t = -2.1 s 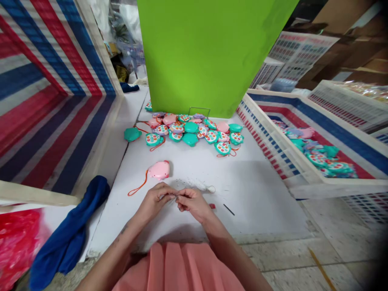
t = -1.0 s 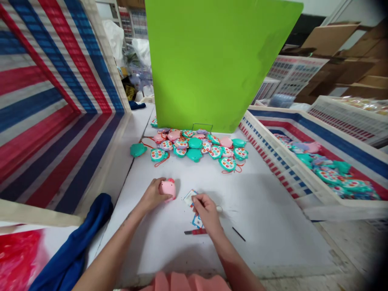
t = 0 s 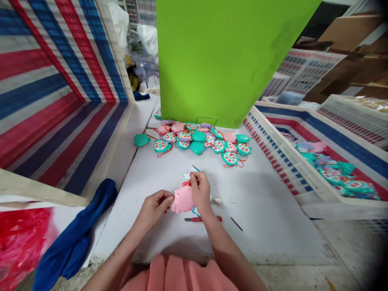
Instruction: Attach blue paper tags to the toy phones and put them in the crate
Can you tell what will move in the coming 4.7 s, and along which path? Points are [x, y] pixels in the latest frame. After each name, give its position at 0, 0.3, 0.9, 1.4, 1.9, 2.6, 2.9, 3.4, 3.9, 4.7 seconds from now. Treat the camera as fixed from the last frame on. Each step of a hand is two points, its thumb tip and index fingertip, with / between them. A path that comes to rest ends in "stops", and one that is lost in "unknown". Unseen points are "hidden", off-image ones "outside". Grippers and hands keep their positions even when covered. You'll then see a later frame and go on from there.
pink toy phone with red cord: [183, 200] [182, 201] [179, 200] [180, 199] [187, 193] [175, 190] [176, 186] [176, 187] [175, 198] [180, 204]
blue and white paper tag: [191, 173] [189, 174] [191, 179] [187, 217] [179, 212] [176, 204] [172, 196] [171, 197] [170, 206] [169, 209]
left hand: [172, 198]/[173, 200] [172, 199]/[171, 205] [170, 192]/[169, 202] [176, 197]/[180, 195] [180, 200]/[188, 198] [172, 192]/[172, 181] [167, 204]/[174, 199] [175, 211]/[185, 208] [164, 198]/[164, 196] [168, 200]/[169, 198]
right hand: [193, 175]/[192, 177] [191, 177]/[189, 178] [192, 181]/[190, 183] [188, 209]/[191, 214] [182, 203]/[183, 207] [180, 194]/[180, 198] [176, 190]/[176, 192] [174, 192]/[173, 195] [172, 198]/[170, 198] [174, 199]/[171, 202]

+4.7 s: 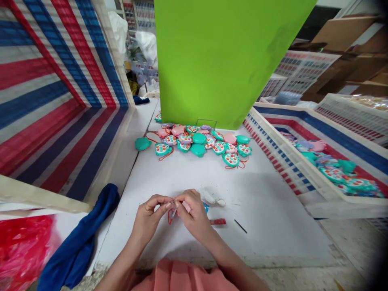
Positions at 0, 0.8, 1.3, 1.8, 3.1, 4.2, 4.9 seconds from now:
pink toy phone with red cord: [184, 206] [186, 205] [262, 176] hidden hidden hidden hidden
blue and white paper tag: [173, 212] [239, 181] [275, 163] hidden hidden hidden hidden
left hand: [171, 203]/[172, 201] [173, 207]/[172, 202] [178, 206]/[177, 200] [181, 207]/[182, 204] [184, 190]/[185, 192] [205, 197]/[204, 201] [203, 212]/[203, 202]
right hand: [178, 202]/[175, 205] [179, 205]/[178, 209] [298, 156]/[291, 156] [233, 187]/[230, 182] [210, 194]/[204, 194] [234, 194]/[226, 193] [232, 196]/[227, 195]

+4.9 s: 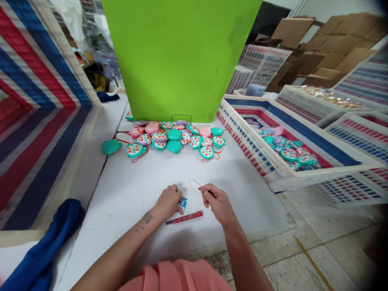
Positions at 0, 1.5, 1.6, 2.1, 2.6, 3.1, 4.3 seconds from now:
blue and white paper tag: [182, 205] [162, 196] [162, 195] [161, 194] [161, 194] [159, 195] [159, 197]
left hand: [181, 210]/[180, 200] [164, 198]/[165, 191] [164, 199]/[163, 190] [162, 199]/[162, 189] [161, 201]/[162, 189] [160, 201]/[161, 190] [159, 201]/[160, 191]
right hand: [203, 191]/[200, 190] [171, 196]/[170, 199] [170, 197]/[168, 199] [173, 192]/[170, 196] [171, 193]/[170, 196] [172, 194]/[169, 198] [167, 199]/[165, 204]

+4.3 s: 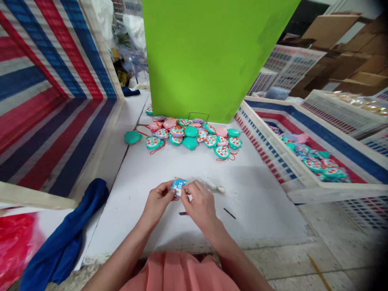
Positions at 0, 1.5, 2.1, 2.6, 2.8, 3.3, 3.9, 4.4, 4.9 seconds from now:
blue and white paper tag: [178, 187] [176, 186] [182, 201] [179, 193] [173, 198] [178, 193] [191, 187] [185, 168] [195, 165]
teal toy phone with red cord: [133, 137] [133, 137] [133, 137] [133, 137] [133, 137] [133, 137] [134, 137] [181, 191] [190, 181]
left hand: [179, 190]/[179, 182] [177, 189]/[174, 182] [180, 195]/[179, 191] [177, 189]/[174, 191] [175, 190]/[174, 194] [162, 171]/[164, 167] [139, 138]/[136, 137] [184, 192]/[181, 187] [189, 197]/[187, 189]
right hand: [186, 189]/[184, 193] [187, 189]/[186, 193] [181, 194]/[182, 199] [179, 190]/[177, 188] [178, 190]/[173, 181] [179, 193]/[178, 199] [191, 184]/[191, 191] [187, 169]/[183, 168] [200, 163]/[197, 164]

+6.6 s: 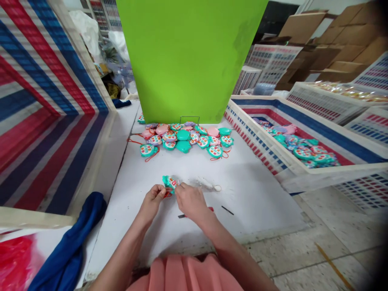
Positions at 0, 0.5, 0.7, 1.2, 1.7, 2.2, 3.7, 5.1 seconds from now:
teal toy phone with red cord: [170, 184] [165, 185] [167, 188] [167, 185] [162, 184] [164, 182] [167, 204] hidden
left hand: [167, 188]/[165, 193] [163, 190]/[168, 188] [165, 190]/[172, 184] [167, 197]/[173, 194] [174, 205]/[180, 202] [163, 195]/[164, 194] [162, 198]/[163, 199] [159, 206]/[161, 202]
right hand: [179, 192]/[177, 193] [170, 193]/[164, 191] [168, 192]/[163, 187] [167, 188]/[167, 191] [164, 192]/[167, 192] [169, 189]/[168, 189] [167, 197]/[167, 202] [204, 185]/[204, 178]

